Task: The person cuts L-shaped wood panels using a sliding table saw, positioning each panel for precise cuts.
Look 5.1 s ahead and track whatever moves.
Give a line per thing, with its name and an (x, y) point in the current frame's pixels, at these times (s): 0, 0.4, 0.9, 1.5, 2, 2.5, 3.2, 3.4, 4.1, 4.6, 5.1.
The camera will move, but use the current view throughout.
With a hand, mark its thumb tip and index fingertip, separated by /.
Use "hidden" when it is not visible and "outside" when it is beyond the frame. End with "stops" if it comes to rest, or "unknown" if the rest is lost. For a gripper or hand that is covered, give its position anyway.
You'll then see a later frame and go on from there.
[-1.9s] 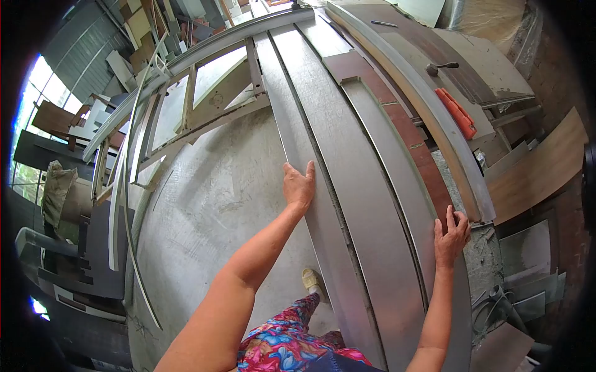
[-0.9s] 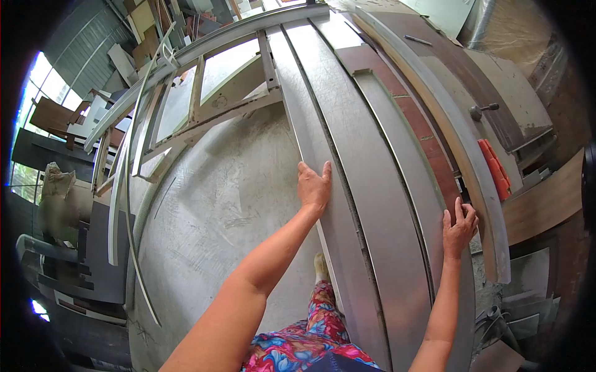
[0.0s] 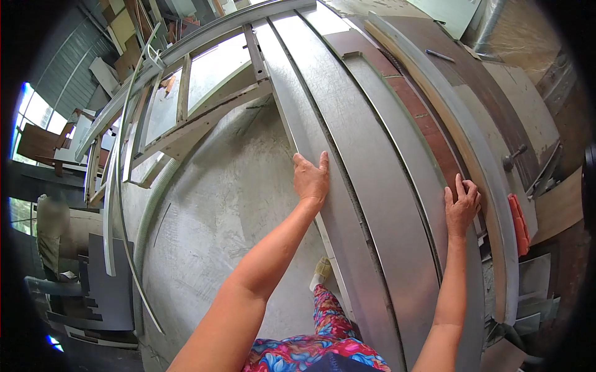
L-shaped reddish-brown wood panel: (410, 100) (391, 69) (374, 49) (361, 36) (348, 25) (337, 17) (322, 5) (319, 5) (302, 48) (231, 66) (106, 97)
aluminium sliding saw table: (368, 167) (359, 144) (348, 128) (345, 117) (342, 106) (338, 96) (325, 78) (326, 70) (335, 80) (251, 12) (251, 12)
left hand: (326, 155)/(299, 158) (312, 123)/(290, 130) (302, 101)/(281, 107) (297, 91)/(277, 97) (291, 79)/(273, 86) (289, 75)/(269, 81) (288, 71)/(269, 78) (291, 68)/(272, 75) (279, 98)/(261, 97) (261, 191)/(265, 178) (148, 169)/(149, 165)
right hand: (449, 190)/(460, 175) (436, 156)/(446, 142) (418, 125)/(427, 111) (398, 101)/(406, 87) (383, 79)/(388, 67) (369, 61)/(374, 50) (358, 46)/(362, 35) (356, 47)/(360, 37) (342, 123)/(356, 108) (282, 149)/(289, 132) (124, 144)/(131, 132)

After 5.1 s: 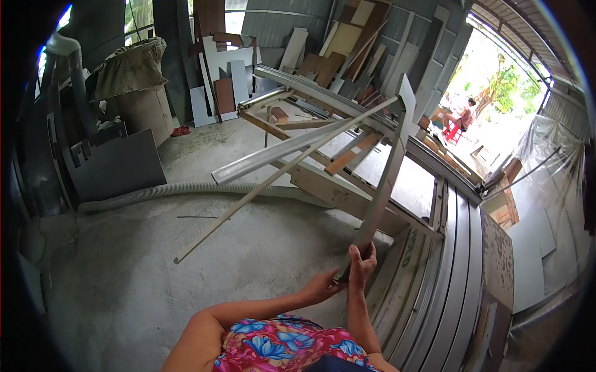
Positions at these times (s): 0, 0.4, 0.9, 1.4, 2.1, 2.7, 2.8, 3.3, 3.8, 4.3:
L-shaped reddish-brown wood panel: (387, 181) (343, 127) (335, 111) (325, 123) (320, 124) stops
long thin beige strip: (291, 165) (291, 165) (291, 165) (291, 165) (291, 165) (262, 168) (251, 175) (177, 170) stops
left hand: (344, 286)/(339, 273) (305, 212)/(300, 204) (271, 190)/(267, 189) (269, 187)/(266, 188) (259, 202)/(256, 204) (205, 289)/(203, 288) (196, 312)/(195, 313) (149, 316)/(154, 317) (122, 324)/(125, 326) (94, 279)/(96, 282)
right hand: (355, 246)/(364, 239) (320, 171)/(330, 170) (311, 131)/(322, 136) (307, 137)/(318, 138) (304, 139)/(320, 137) (262, 163)/(274, 153) (246, 171)/(258, 161) (192, 164)/(203, 157) (49, 139)/(51, 136) (40, 143)/(43, 137)

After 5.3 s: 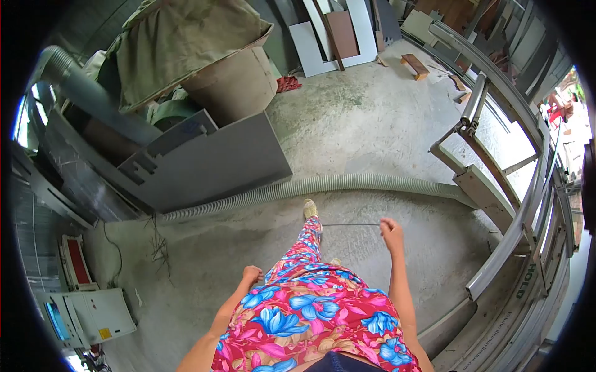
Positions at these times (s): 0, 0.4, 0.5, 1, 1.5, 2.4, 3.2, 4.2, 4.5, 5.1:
long brown wood panel with stepped tab: (326, 28) (326, 28) (326, 28) (326, 28) (326, 28) outside outside (413, 31) (442, 50) (497, 225)
left hand: (259, 271)/(261, 271) (253, 203)/(255, 206) (256, 174)/(260, 176) (277, 147)/(278, 148) (310, 77)/(313, 79) outside outside outside outside/(427, 3) (496, 166)/(501, 175)
right hand: (382, 225)/(380, 221) (384, 229)/(382, 231) (386, 219)/(385, 220) (398, 160)/(396, 163) (407, 81)/(405, 83) (374, 38)/(374, 40) (373, 52)/(371, 56) (387, 38)/(391, 42) (379, 69)/(384, 72) (341, 227)/(332, 233)

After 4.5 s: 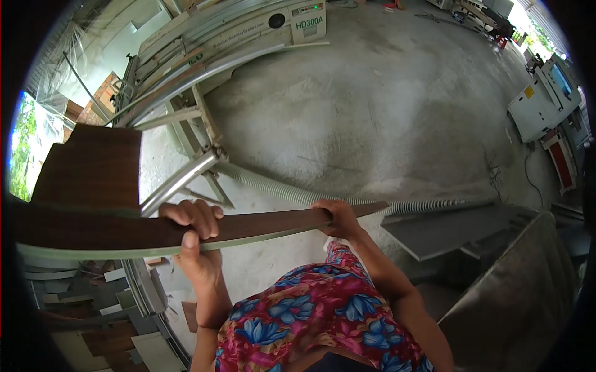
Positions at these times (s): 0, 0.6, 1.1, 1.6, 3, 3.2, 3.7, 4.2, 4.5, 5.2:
aluminium sliding saw table: (210, 19) (210, 19) (210, 19) (210, 19) (210, 19) (210, 19) (210, 19) outside outside outside
long brown wood panel with stepped tab: (186, 232) outside outside outside outside outside outside stops
left hand: (192, 236)/(185, 220) (332, 5)/(329, 2) outside outside outside outside outside outside outside/(269, 1) outside/(272, 0)
right hand: (316, 222)/(315, 210) (403, 67)/(409, 65) (404, 11)/(407, 9) outside outside outside outside outside stops

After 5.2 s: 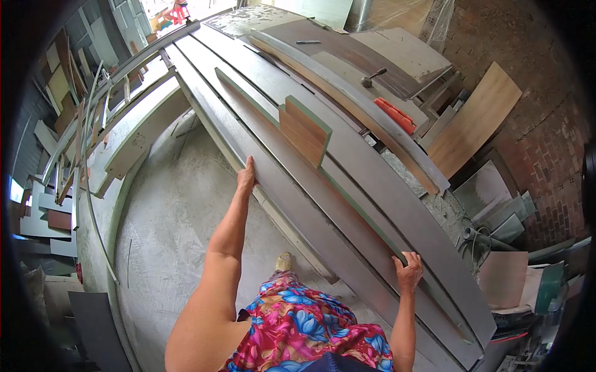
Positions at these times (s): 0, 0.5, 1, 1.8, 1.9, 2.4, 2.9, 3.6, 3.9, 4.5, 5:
aluminium sliding saw table: (321, 181) (321, 191) (334, 195) (367, 219) (373, 224) (391, 231) (402, 245) (421, 267) (428, 271) (433, 282) (437, 291)
long brown wood panel with stepped tab: (319, 169) (331, 183) (353, 199) (405, 236) (408, 241) (427, 256) (443, 275) (452, 289) (457, 293) (465, 301) (466, 312)
left hand: (251, 156)/(257, 173) (259, 170)/(265, 186) (280, 186)/(284, 202) (338, 227)/(338, 242) (347, 236)/(347, 248) (384, 261)/(380, 274) (402, 285)/(397, 291) (428, 311)/(419, 315) (436, 318)/(428, 321) (440, 327)/(433, 328) (445, 335)/(439, 335)
right hand: (396, 257)/(403, 254) (408, 271)/(416, 267) (424, 286)/(433, 282) (457, 307)/(464, 304) (459, 311)/(465, 307) (471, 320)/(478, 317) (479, 330)/(485, 327) (484, 338)/(488, 336) (486, 340)/(491, 339) (490, 344)/(494, 343) (491, 351)/(494, 347)

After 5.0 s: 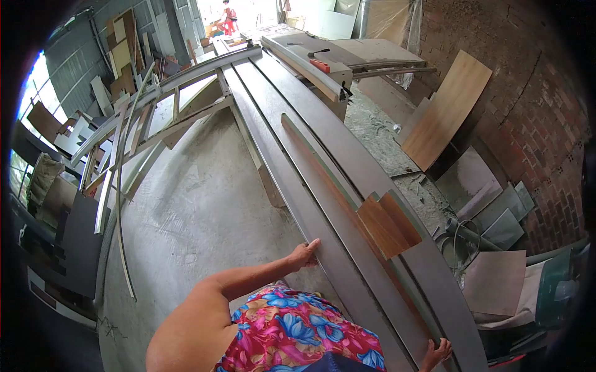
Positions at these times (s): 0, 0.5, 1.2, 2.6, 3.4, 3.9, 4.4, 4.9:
aluminium sliding saw table: (346, 223) (350, 229) (353, 230) (319, 177) stops
long brown wood panel with stepped tab: (381, 254) (388, 267) (390, 276) (383, 251) (354, 183) (348, 169) (349, 171) (342, 177)
left hand: (318, 239)/(320, 249) (324, 252)/(325, 266) (327, 260)/(321, 276) (370, 219)/(361, 222) (366, 183)/(349, 165) (368, 168)/(344, 150) (373, 165)/(351, 145) (352, 182)/(343, 182)
right hand: (431, 341)/(441, 339) (433, 349)/(444, 347) (433, 353)/(442, 353) (428, 345)/(437, 345) (408, 292)/(420, 299) (409, 274)/(420, 284) (402, 283)/(413, 295) (402, 284)/(414, 295)

